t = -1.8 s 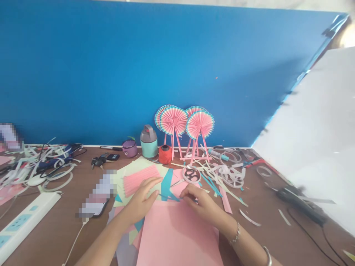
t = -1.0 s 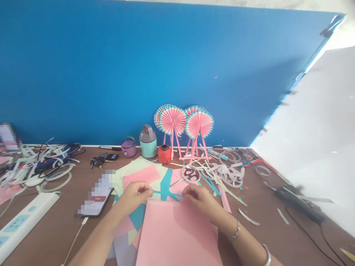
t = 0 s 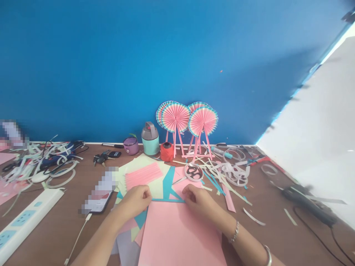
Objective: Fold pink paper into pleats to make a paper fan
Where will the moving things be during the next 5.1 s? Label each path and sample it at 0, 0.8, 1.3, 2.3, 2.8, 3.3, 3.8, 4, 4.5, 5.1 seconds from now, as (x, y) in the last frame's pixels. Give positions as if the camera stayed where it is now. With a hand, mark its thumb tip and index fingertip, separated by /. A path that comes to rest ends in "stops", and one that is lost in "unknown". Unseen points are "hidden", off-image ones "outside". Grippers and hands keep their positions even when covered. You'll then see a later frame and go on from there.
left hand: (148, 199)/(148, 202) (147, 200)/(148, 203) (147, 201)/(149, 203) (146, 199)/(149, 203) (144, 200)/(149, 203) (144, 200)/(148, 204) (145, 198)/(149, 195) (143, 189)/(148, 186) (162, 213)/(170, 214) (160, 216)/(169, 213)

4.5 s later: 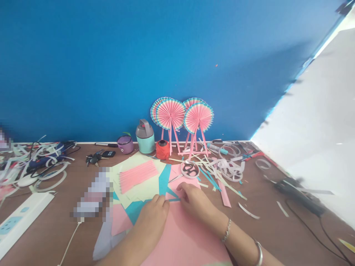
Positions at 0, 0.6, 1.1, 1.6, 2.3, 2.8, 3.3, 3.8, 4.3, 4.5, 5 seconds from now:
teal paper strip: (166, 200) (167, 200) (167, 201) (167, 201) (167, 201) (166, 199) (161, 200) (154, 206) stops
teal paper strip: hidden hidden hidden hidden hidden (206, 173) (204, 171) (191, 189) (183, 198) stops
left hand: (158, 212)/(166, 212) (156, 214)/(166, 211) (157, 212)/(166, 212) (156, 208)/(163, 211) (153, 207)/(165, 206) (151, 208)/(162, 209) (183, 232)/(191, 220) (177, 229)/(181, 226) (177, 227)/(183, 224) stops
right hand: (190, 199)/(179, 192) (188, 195)/(181, 193) (193, 187)/(189, 184) (215, 174)/(213, 176) (210, 175)/(208, 177) (214, 178)/(213, 181) (207, 174)/(205, 176) (191, 193)/(184, 194) (186, 196)/(178, 190) stops

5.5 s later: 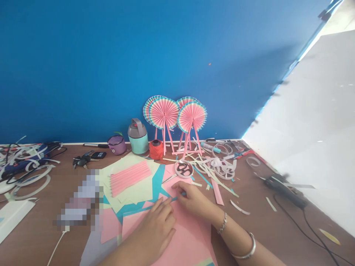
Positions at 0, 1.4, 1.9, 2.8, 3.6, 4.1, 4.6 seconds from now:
large pink paper sheet: (165, 236) (165, 236) (165, 236) (165, 236) (167, 228) (167, 228) (166, 225)
teal paper strip: (146, 209) (146, 209) (146, 209) (146, 209) (147, 204) stops
teal paper strip: (176, 199) (179, 198) (178, 198) (179, 197) (178, 192) stops
left hand: (174, 228)/(177, 224) (175, 228)/(175, 223) (174, 228)/(175, 224) (172, 228)/(176, 227) (171, 222)/(177, 219) (169, 221)/(175, 217) (168, 220)/(175, 219)
right hand: (181, 196)/(172, 192) (191, 193)/(183, 187) (192, 195)/(185, 189) (192, 194)/(190, 198) (192, 189)/(191, 194) (194, 191)/(193, 195) (197, 174)/(197, 182)

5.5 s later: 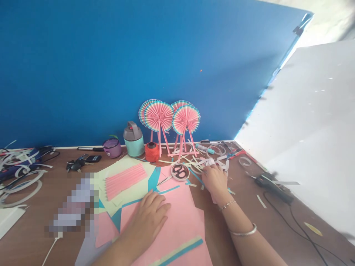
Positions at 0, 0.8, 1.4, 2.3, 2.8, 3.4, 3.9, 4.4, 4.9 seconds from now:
large pink paper sheet: (161, 222) (162, 226) (166, 229) stops
teal paper strip: (141, 199) (147, 198) (153, 200) (149, 202) stops
pale yellow paper strip: (198, 168) (174, 176) (165, 181) (157, 195) (151, 202) (148, 193) (153, 190) (156, 188) (162, 197)
left hand: (164, 215)/(171, 209) (148, 200)/(147, 196) (149, 195)/(154, 188) (140, 194)/(139, 200) (129, 206)/(130, 212) (128, 199)/(128, 206) (132, 195)/(132, 199) (135, 196)/(139, 190) (147, 203)/(155, 193)
right hand: (206, 172)/(203, 172) (182, 179)/(178, 182) (178, 184)/(176, 190) (173, 192)/(173, 199) (172, 199)/(174, 204) (169, 192)/(169, 199) (172, 185)/(167, 187) (172, 187)/(168, 183) (173, 188)/(172, 188)

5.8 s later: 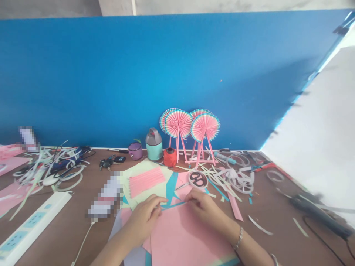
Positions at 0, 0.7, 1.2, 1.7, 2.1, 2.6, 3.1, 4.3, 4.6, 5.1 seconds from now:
left hand: (160, 208)/(169, 203) (155, 204)/(155, 207) (152, 208)/(154, 202) (151, 209)/(154, 204) (149, 208)/(154, 203) (148, 210)/(155, 205) (148, 209)/(155, 204) (155, 225)/(171, 212) (155, 224)/(171, 208) (155, 225)/(172, 208)
right hand: (195, 206)/(186, 207) (189, 198)/(185, 201) (190, 200)/(184, 198) (191, 202)/(183, 200) stops

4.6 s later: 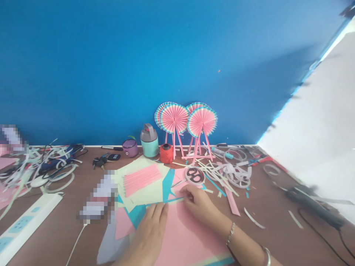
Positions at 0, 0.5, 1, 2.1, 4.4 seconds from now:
right hand: (189, 199)/(181, 195) (190, 200)/(182, 196) (192, 202)/(182, 196) (190, 205)/(180, 198) (214, 166)/(211, 165)

